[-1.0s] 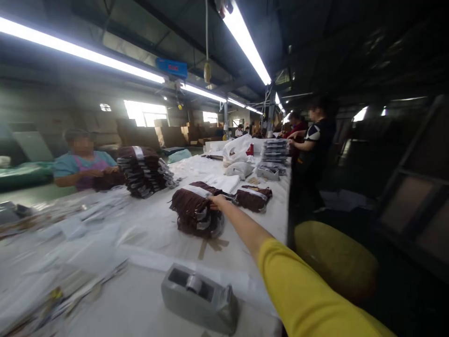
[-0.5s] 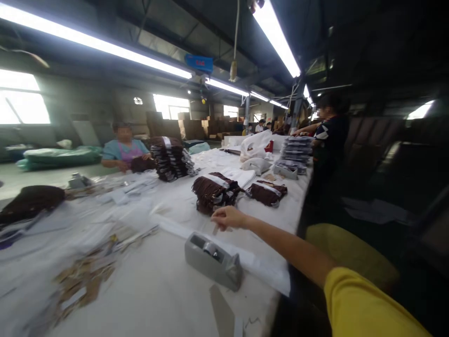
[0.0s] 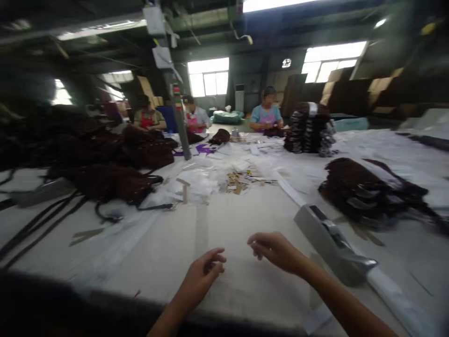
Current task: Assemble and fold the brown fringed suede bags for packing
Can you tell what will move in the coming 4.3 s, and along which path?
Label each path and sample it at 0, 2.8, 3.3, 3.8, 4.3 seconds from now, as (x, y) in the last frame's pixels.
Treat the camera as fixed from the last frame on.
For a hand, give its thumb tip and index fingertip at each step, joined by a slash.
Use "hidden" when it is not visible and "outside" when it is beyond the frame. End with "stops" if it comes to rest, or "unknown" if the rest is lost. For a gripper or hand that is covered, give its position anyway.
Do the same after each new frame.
brown fringed suede bag: (116, 184) hidden (209, 192) (225, 208) (240, 222)

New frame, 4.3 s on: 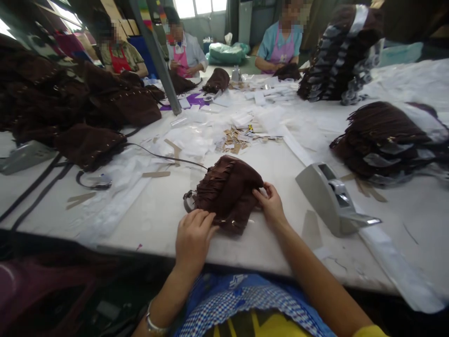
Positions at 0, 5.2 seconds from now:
brown fringed suede bag: (229, 192) (217, 191)
left hand: (216, 226)/(218, 215) (219, 242)/(219, 229)
right hand: (255, 190)/(260, 183) (219, 273)/(213, 253)

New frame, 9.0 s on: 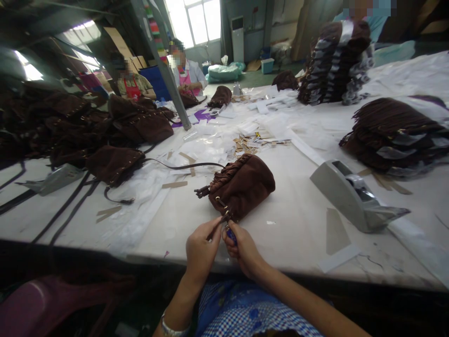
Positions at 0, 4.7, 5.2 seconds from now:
brown fringed suede bag: (242, 185) (225, 190) (225, 190)

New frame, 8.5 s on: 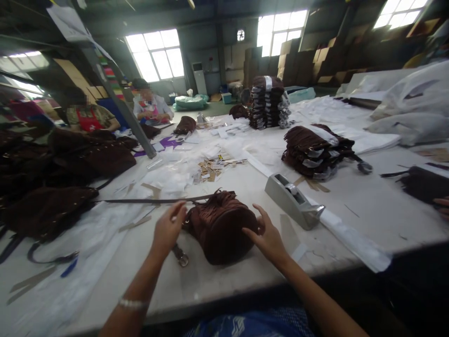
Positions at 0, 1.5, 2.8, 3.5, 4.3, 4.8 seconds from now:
brown fringed suede bag: (223, 227) (239, 183) (227, 190) (228, 188) (225, 191) (225, 191)
blue lighter: (69, 269) (69, 269) (69, 269) (69, 269) (67, 262) (142, 258)
left hand: (190, 207)/(188, 201) (189, 183)/(192, 184) (175, 222)/(180, 232) (188, 210)/(191, 213) (76, 257)/(71, 260) (136, 258)/(144, 255)
right hand: (245, 226)/(250, 207) (242, 147)/(234, 151) (190, 213)/(184, 224) (176, 232)/(177, 227) (180, 276)/(175, 274) (165, 258)/(162, 247)

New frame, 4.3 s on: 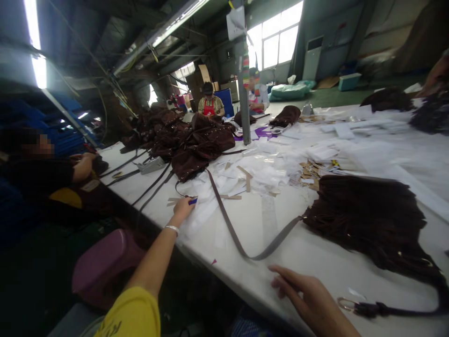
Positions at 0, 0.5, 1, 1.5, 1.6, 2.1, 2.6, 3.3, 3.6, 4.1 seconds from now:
brown fringed suede bag: (368, 223) (368, 223) (375, 218) (389, 222) (392, 222) (404, 224) stops
blue lighter: (192, 201) (251, 236) (291, 241) (336, 248) (335, 245) (332, 245) (329, 240) (327, 241) (327, 243) (327, 249)
left hand: (195, 200)/(192, 201) (242, 231)/(244, 231) (294, 228)/(293, 217) (296, 221)/(298, 226) (298, 221)/(300, 226) (305, 222)/(304, 229) stops
right hand: (278, 279)/(267, 269) (276, 254)/(266, 238) (331, 243)/(314, 244) (318, 226)/(304, 231) (320, 223)/(302, 232) (311, 227)/(305, 236) (309, 225)/(306, 234) (308, 225)/(304, 234) (307, 224)/(302, 234) (309, 227)/(300, 238)

